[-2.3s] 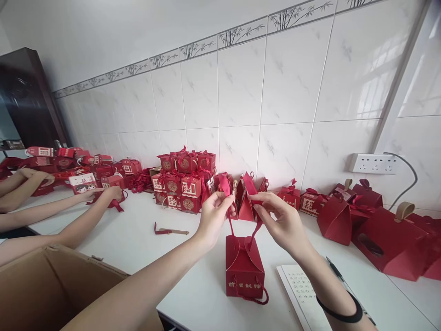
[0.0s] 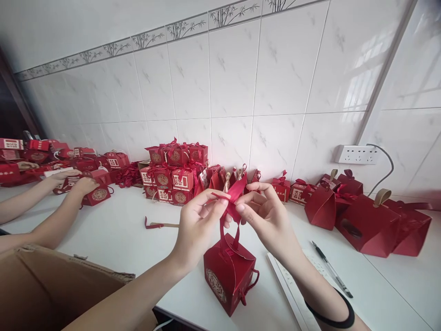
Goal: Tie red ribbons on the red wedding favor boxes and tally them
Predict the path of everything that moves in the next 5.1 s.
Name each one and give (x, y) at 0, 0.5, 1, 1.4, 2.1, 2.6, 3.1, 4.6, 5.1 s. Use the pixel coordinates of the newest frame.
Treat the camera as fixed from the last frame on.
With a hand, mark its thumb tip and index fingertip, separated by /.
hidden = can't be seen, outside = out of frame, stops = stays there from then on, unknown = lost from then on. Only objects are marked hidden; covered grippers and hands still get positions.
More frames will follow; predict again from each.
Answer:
red favor box with ribbon: (229, 274) (229, 282) (230, 283) (237, 285) (239, 284) (238, 284) (244, 286) (241, 288) (240, 282)
left hand: (227, 198)/(229, 200) (225, 190)/(224, 198) (229, 193)/(228, 202) (234, 208)/(241, 210) (231, 199)/(233, 206) (233, 199)/(234, 206) (231, 203)/(234, 209) (168, 262)/(162, 270) (214, 267)/(214, 266)
right hand: (238, 203)/(247, 190) (247, 203)/(243, 202) (233, 217)/(230, 204) (236, 215)/(235, 211) (241, 206)/(238, 204) (235, 224)/(240, 216) (239, 215)/(228, 204) (309, 242)/(309, 234) (270, 248)/(269, 256)

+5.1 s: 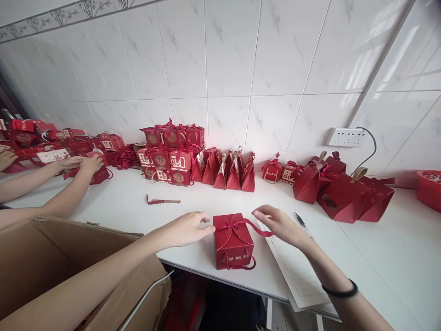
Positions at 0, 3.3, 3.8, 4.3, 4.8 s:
left hand: (210, 229)/(210, 229) (218, 264)/(203, 272) (217, 217)/(208, 232) (223, 233)/(215, 249) (223, 233)/(213, 249)
right hand: (257, 213)/(256, 220) (282, 223)/(279, 232) (250, 213)/(249, 233) unknown

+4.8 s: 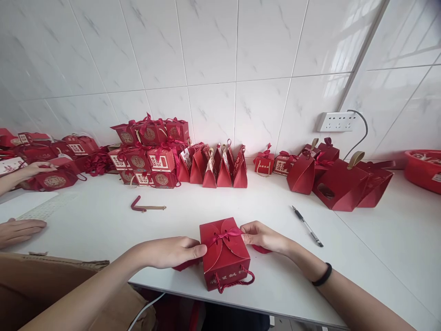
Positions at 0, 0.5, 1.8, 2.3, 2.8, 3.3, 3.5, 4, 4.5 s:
white lined tally notebook: (33, 208) (33, 208) (33, 208) (33, 208) (33, 208) (33, 208) (33, 208) (33, 208) (101, 209)
left hand: (211, 247)/(202, 265) (211, 248)/(202, 266) (211, 249)/(208, 265) (210, 251)/(206, 265) (211, 253)/(196, 263) (206, 252)/(193, 255) (206, 254)/(191, 255) (201, 262)/(185, 255) (148, 209)/(146, 213)
right hand: (240, 239)/(240, 247) (240, 240)/(242, 247) (239, 242)/(239, 253) (238, 242)/(236, 255) (249, 245)/(246, 247) (244, 240)/(254, 244) (246, 235)/(256, 240) (248, 235)/(261, 238) (246, 229)/(257, 242)

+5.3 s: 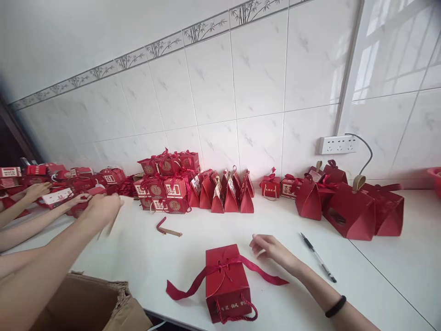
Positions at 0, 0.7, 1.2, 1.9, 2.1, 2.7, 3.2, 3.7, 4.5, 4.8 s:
red favor box with ribbon: (227, 282) (227, 282) (227, 277) (226, 280) (227, 278) (220, 284) (208, 301) (214, 292) (224, 289) (223, 289)
white lined tally notebook: (114, 213) (255, 240) (307, 233) (277, 260) stops
left hand: (131, 200)/(125, 209) (240, 310)/(229, 312) (218, 271)/(204, 284) (214, 264)/(202, 276) (210, 265)/(198, 275) (180, 256)/(176, 265) (195, 198)/(210, 204) (195, 219)/(187, 232) (218, 267)/(220, 271) (220, 265)/(220, 269)
right hand: (252, 234)/(254, 249) (274, 234)/(265, 220) (318, 228)/(320, 220) (236, 255)/(246, 267) (243, 259)/(256, 269) (279, 221)/(281, 231) (237, 201)/(214, 202) (237, 222)/(246, 242) (233, 267)/(231, 272) (231, 266)/(229, 270)

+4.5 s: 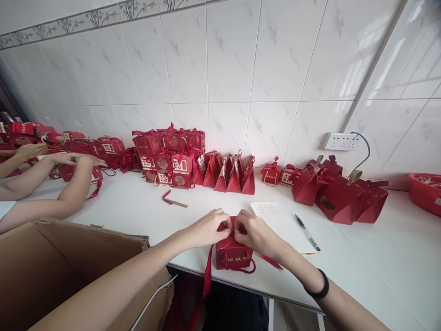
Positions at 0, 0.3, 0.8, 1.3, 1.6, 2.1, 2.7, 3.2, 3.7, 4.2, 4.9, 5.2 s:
left hand: (227, 230)/(229, 233) (229, 229)/(228, 232) (230, 228)/(229, 231) (226, 230)/(227, 231) (228, 228)/(228, 230) (227, 228)/(227, 230) (228, 230)/(228, 233) (230, 227)/(229, 230) (223, 219)/(215, 222) (218, 233)/(204, 238) (202, 229)/(186, 228) (212, 190)/(211, 200)
right hand: (239, 231)/(238, 234) (238, 230)/(238, 233) (241, 232)/(240, 237) (240, 232)/(238, 235) (238, 231)/(237, 234) (242, 232)/(242, 235) (239, 231)/(240, 236) (239, 230)/(238, 237) (245, 217)/(250, 229) (248, 232)/(255, 237) (271, 213)/(284, 227) (257, 197)/(251, 204)

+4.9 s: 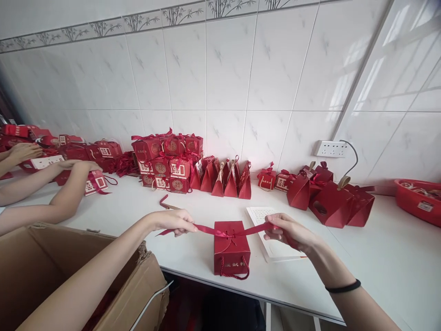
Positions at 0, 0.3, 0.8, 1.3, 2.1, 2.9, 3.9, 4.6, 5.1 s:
red favor box with ribbon: (231, 248) (232, 251) (230, 253) (234, 253) stops
left hand: (201, 233)/(184, 232) (211, 195)/(209, 204) (227, 202)/(234, 188) (232, 204)/(240, 193) (232, 237)/(234, 240) stops
right hand: (266, 217)/(279, 230) (253, 202)/(247, 208) (252, 199)/(241, 187) (252, 205)/(246, 184) (243, 236)/(241, 241) stops

